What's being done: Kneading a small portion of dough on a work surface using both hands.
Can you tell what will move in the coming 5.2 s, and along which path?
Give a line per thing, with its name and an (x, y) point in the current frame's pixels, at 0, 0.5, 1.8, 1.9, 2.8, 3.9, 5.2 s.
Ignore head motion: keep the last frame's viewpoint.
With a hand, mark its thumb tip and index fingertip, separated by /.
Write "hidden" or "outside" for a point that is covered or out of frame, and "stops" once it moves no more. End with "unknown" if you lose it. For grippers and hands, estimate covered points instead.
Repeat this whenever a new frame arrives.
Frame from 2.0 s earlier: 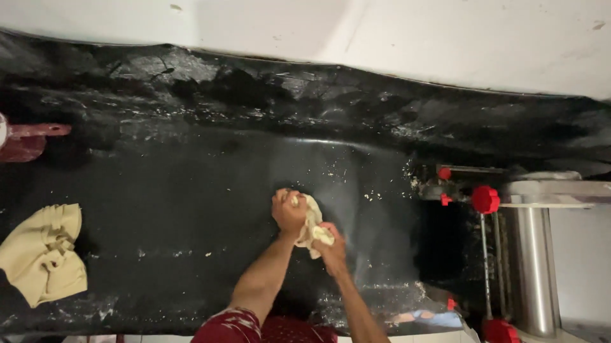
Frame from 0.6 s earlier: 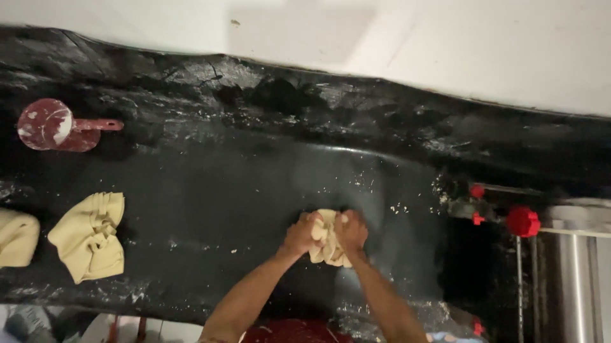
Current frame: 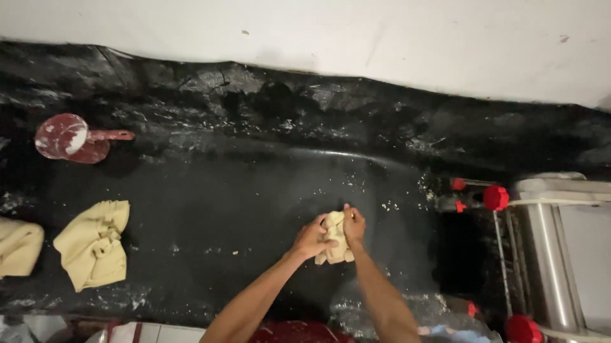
small pale yellow dough lump: (335, 238) (343, 226) (334, 219) (331, 218) (326, 239) (331, 212) (327, 216)
left hand: (341, 242)/(330, 217) (352, 247)/(336, 218) (339, 223)/(334, 203) (342, 214)/(327, 203) (318, 266)/(321, 229) (342, 223)/(326, 196) (329, 192)/(326, 200)
right hand: (347, 205)/(345, 212) (337, 214)/(354, 210) (328, 210)/(341, 202) (324, 209)/(339, 199) (317, 257)/(326, 224) (332, 235)/(340, 193) (321, 224)/(332, 214)

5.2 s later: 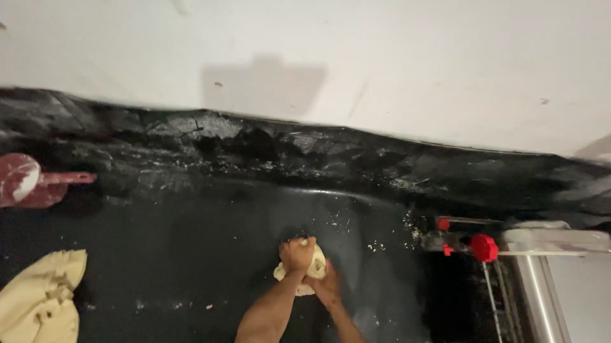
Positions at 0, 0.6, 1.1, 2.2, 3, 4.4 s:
small pale yellow dough lump: (307, 268) (307, 270) (307, 273) (323, 281) (307, 274) (310, 287)
left hand: (309, 239)/(306, 248) (301, 235)/(301, 246) (300, 237)/(301, 249) (329, 315)/(313, 268) (310, 267)/(306, 260) (311, 295)/(298, 264)
right hand: (301, 279)/(313, 266) (306, 288)/(310, 273) (304, 294)/(307, 281) (323, 284)/(341, 268) (303, 241)/(310, 239) (314, 293)/(320, 272)

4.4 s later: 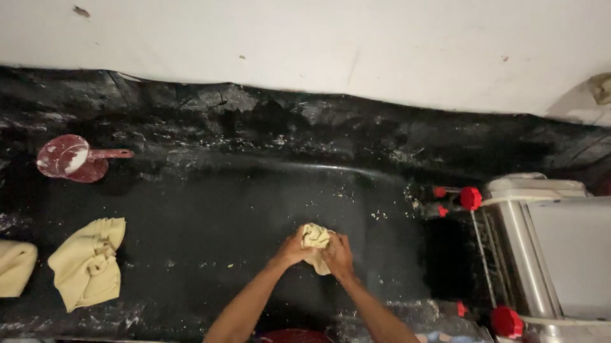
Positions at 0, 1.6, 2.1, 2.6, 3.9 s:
small pale yellow dough lump: (317, 245) (312, 234) stops
right hand: (320, 249)/(326, 233) (310, 252)/(326, 218) (307, 246)/(324, 215) (310, 249)/(325, 217) (312, 244)/(323, 217)

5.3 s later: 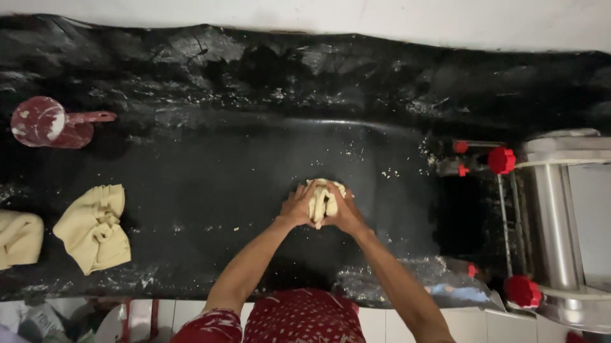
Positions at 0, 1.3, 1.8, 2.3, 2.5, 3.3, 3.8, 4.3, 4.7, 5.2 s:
small pale yellow dough lump: (323, 201) (325, 181) (327, 196) (351, 194) (348, 189) (330, 184) (329, 184) (321, 192) (324, 203) (325, 191)
left hand: (315, 227)/(318, 181) (321, 201)/(317, 169) (323, 209)/(322, 176) (361, 211)/(354, 176) (358, 200)/(351, 171) (334, 200)/(327, 172) (334, 201)/(333, 168) (327, 207)/(324, 178) (320, 227)/(324, 181) (325, 187)/(331, 167)
right hand: (320, 224)/(328, 181) (318, 203)/(329, 165) (319, 210)/(342, 180) (343, 225)/(362, 180) (340, 209)/(358, 169) (319, 203)/(338, 179) (333, 211)/(327, 158) (322, 208)/(327, 179) (323, 226)/(326, 182) (330, 196)/(333, 167)

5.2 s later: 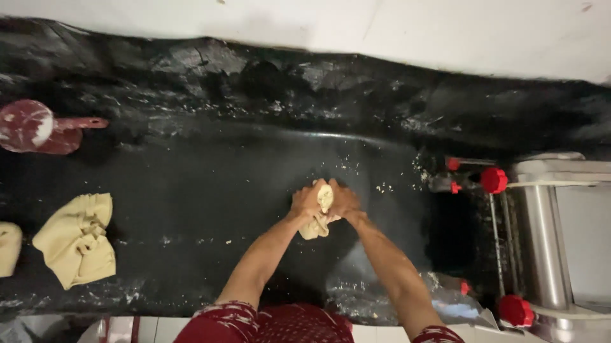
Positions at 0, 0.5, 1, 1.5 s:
small pale yellow dough lump: (320, 209) (312, 219) (318, 197) (319, 194)
left hand: (321, 205)/(327, 185) (314, 242)/(304, 207) (319, 214)/(309, 176) (313, 210)/(310, 181)
right hand: (325, 214)/(328, 185) (319, 231)/(307, 204) (325, 225)/(316, 181) (335, 206)/(324, 191)

